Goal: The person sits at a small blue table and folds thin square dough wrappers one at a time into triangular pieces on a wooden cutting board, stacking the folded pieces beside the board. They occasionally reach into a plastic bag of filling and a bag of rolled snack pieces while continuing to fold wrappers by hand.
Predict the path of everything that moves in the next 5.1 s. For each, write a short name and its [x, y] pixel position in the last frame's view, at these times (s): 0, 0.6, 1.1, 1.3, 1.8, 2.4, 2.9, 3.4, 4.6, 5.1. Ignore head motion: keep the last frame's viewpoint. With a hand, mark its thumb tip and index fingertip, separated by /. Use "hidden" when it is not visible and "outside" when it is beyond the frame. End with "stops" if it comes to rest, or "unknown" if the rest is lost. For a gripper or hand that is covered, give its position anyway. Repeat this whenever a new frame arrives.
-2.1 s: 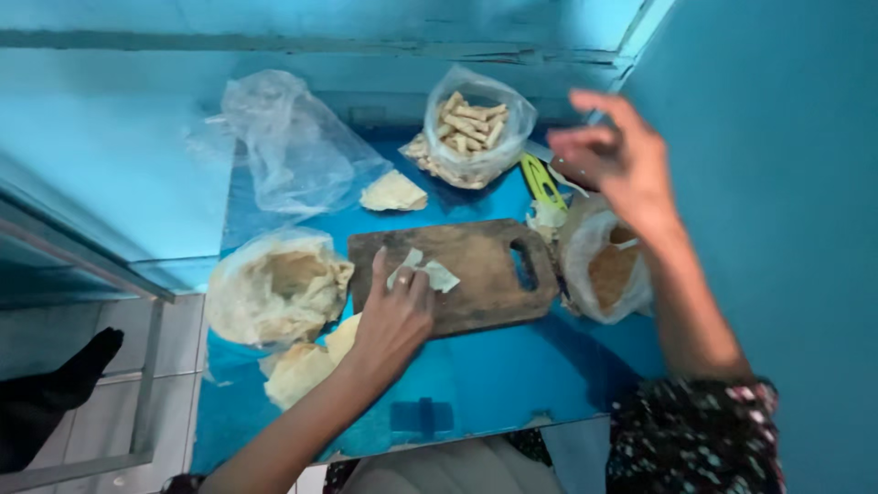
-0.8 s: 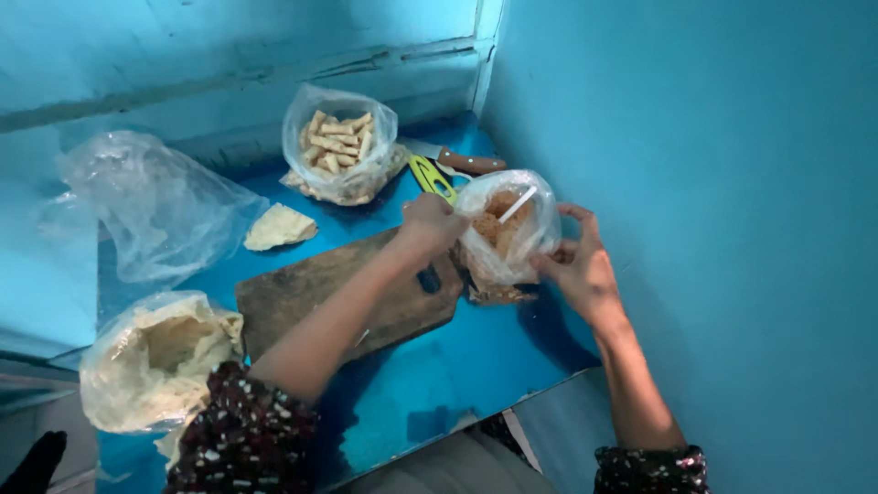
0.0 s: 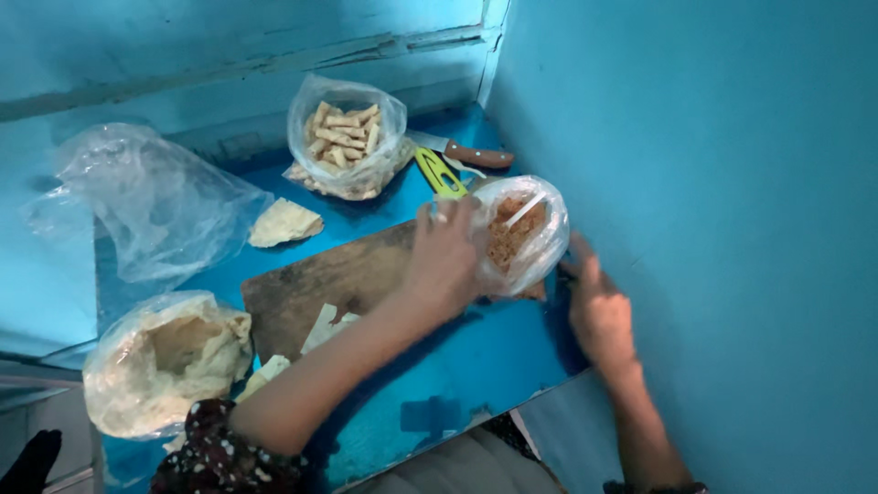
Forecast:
plastic bag of brown filling: [521, 236] [570, 244] [554, 211] [537, 196] [496, 177] [498, 162] [614, 0] stops
left hand: [496, 285]/[479, 236] [560, 246]/[569, 227] [535, 194]/[534, 193] [522, 182]/[522, 168] [474, 220]/[465, 174] [441, 147]/[447, 103] [370, 219]/[368, 193] [451, 212]/[440, 188] [495, 155]/[479, 143] [517, 134]/[502, 117]
right hand: [579, 276]/[580, 237] [616, 356]/[597, 348] [553, 322]/[521, 306] [532, 292]/[500, 262] [523, 198]/[509, 161] [483, 129]/[478, 99] [503, 138]/[487, 103] [545, 78]/[557, 45] [495, 92]/[489, 65] [602, 37]/[598, 9]

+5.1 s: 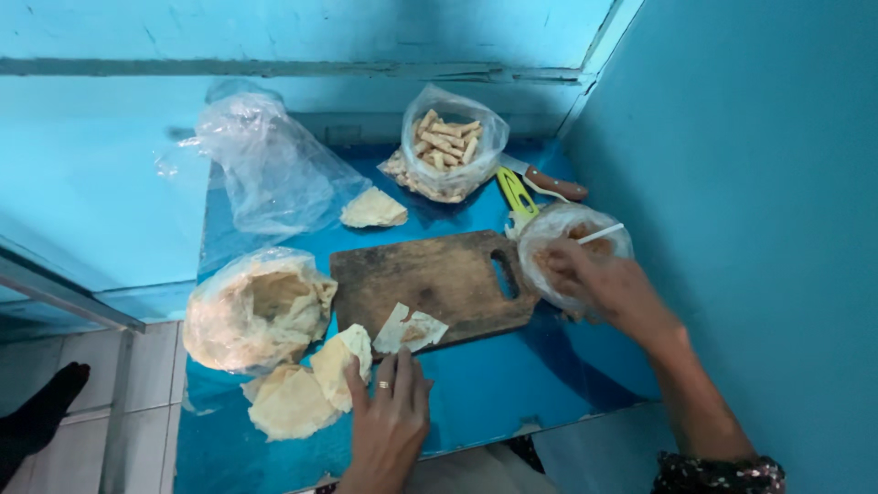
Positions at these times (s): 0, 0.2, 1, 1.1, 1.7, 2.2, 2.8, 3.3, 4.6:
small dough wrapper for a filled roll: [410, 331] [410, 331] [410, 331] [410, 331] [410, 331] [410, 331] [425, 249] [403, 236] [369, 210]
left hand: [426, 386]/[411, 362] [440, 370]/[428, 345] [424, 311]/[413, 295] [427, 303]/[417, 289] [431, 288]/[424, 274] [418, 279]/[410, 264] [400, 270]/[403, 248] [376, 260]/[375, 250] [368, 236]/[362, 218]
right hand: [558, 281]/[557, 250] [581, 262]/[575, 225] [446, 293]/[437, 266] [449, 292]/[434, 272] [501, 257]/[502, 235] [480, 249]/[486, 236] [446, 241]/[454, 232] [425, 228]/[431, 214] [381, 220]/[381, 209]

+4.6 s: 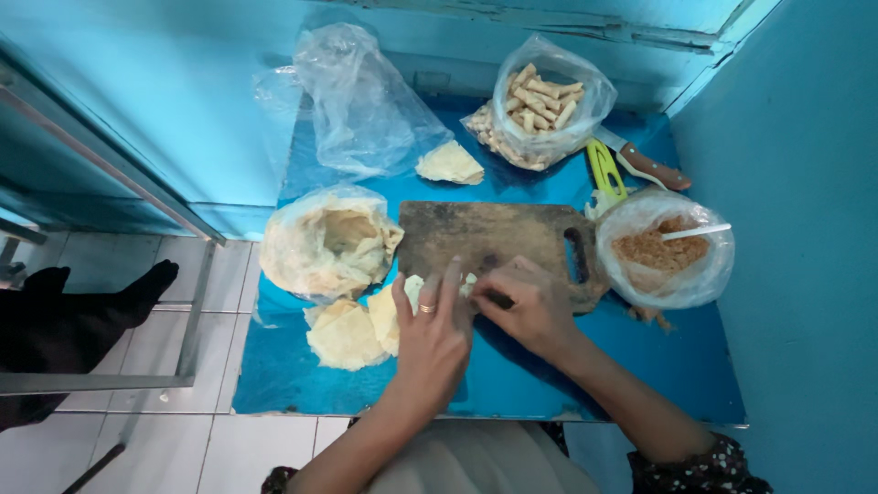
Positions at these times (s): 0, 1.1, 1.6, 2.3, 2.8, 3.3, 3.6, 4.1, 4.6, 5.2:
small dough wrapper for a filled roll: [466, 288] [456, 308] [450, 340] [446, 373] [457, 363] [458, 331] [461, 313] [476, 316] [476, 326] [490, 312]
left hand: [461, 319]/[458, 297] [446, 320]/[446, 308] [451, 356]/[445, 348] [435, 388]/[437, 370] [447, 372]/[441, 358] [405, 340]/[409, 316] [435, 334]/[439, 306] [455, 343]/[460, 317] [461, 328]/[459, 315] [475, 326]/[469, 318]
right hand: [478, 301]/[481, 291] [475, 333]/[471, 317] [463, 350]/[465, 339] [462, 387]/[460, 363] [466, 359]/[471, 345] [482, 327]/[468, 315] [486, 315]/[477, 303] [490, 321]/[492, 312] [486, 324]/[493, 315] [500, 320]/[498, 308]

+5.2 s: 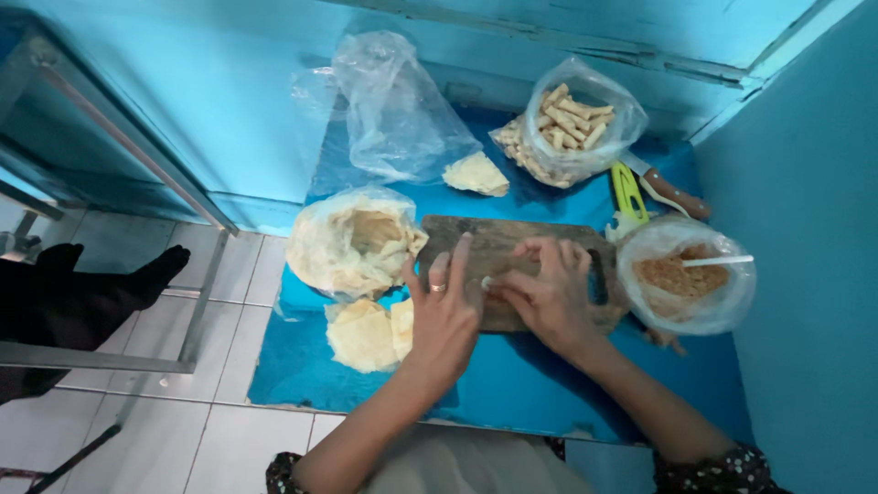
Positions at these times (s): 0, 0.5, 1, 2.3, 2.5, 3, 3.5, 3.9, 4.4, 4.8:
small dough wrapper for a filled roll: [487, 284] [502, 266] [513, 260] [485, 261] [481, 258] [478, 258] [474, 258] [492, 242] [494, 247] [443, 240]
left hand: [472, 299]/[467, 291] [500, 300]/[492, 283] [505, 290]/[501, 267] [474, 254]/[474, 248] [460, 261]/[466, 245] [455, 267]/[460, 257] [456, 265]/[461, 258] [484, 275]/[496, 226] [490, 264]/[490, 242] [435, 246]/[435, 228]
right hand: [495, 296]/[495, 284] [478, 214]/[438, 202] [549, 234]/[509, 229] [497, 256]/[492, 242] [504, 253]/[502, 227] [483, 261]/[488, 237] [489, 263]/[485, 221] [511, 253]/[521, 194] [510, 256]/[548, 197] [514, 214]/[538, 130]

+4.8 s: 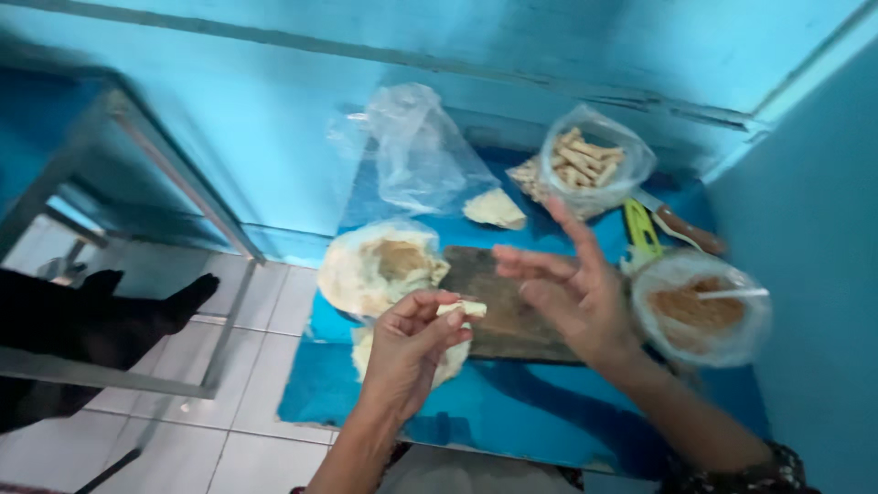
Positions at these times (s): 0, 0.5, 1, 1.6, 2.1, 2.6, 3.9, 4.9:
small dough wrapper for a filled roll: [462, 310] [418, 319] [437, 333] [468, 340] [431, 338] [390, 324] [462, 335] hidden
left hand: [455, 316]/[454, 298] [427, 331]/[414, 294] [449, 344]/[437, 324] [476, 356]/[461, 339] [439, 339]/[419, 324] [385, 328]/[373, 302] [463, 351]/[448, 332] [398, 355]/[388, 332]
right hand: [531, 290]/[553, 212] [425, 297]/[411, 266] [499, 278]/[461, 272] [540, 315]/[496, 327] [513, 322]/[491, 301] [452, 276]/[450, 270] [487, 336]/[478, 345] [627, 162]/[650, 106]

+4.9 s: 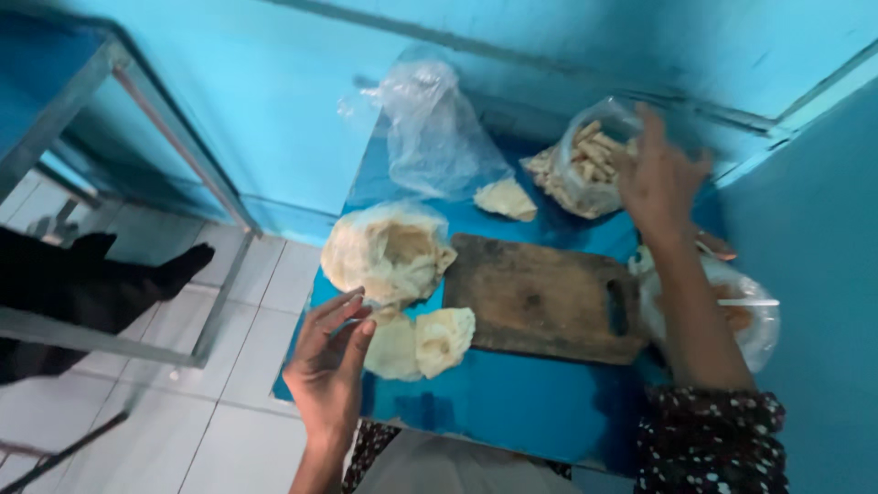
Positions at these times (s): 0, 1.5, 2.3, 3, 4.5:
pale folded dough wrapper: [444, 339] [396, 335] [265, 351] [286, 342] [469, 213]
round pale dough wrapper: [392, 347] [392, 347] [305, 352] [321, 355] [586, 293]
left hand: [370, 327]/[362, 303] [375, 340]/[371, 328] [241, 358]/[241, 344] [260, 342]/[264, 329] [454, 205]/[454, 187]
right hand: [615, 154]/[643, 99] [455, 302]/[459, 248] [377, 351]/[354, 331] [386, 354]/[376, 331] [567, 296]/[577, 280]

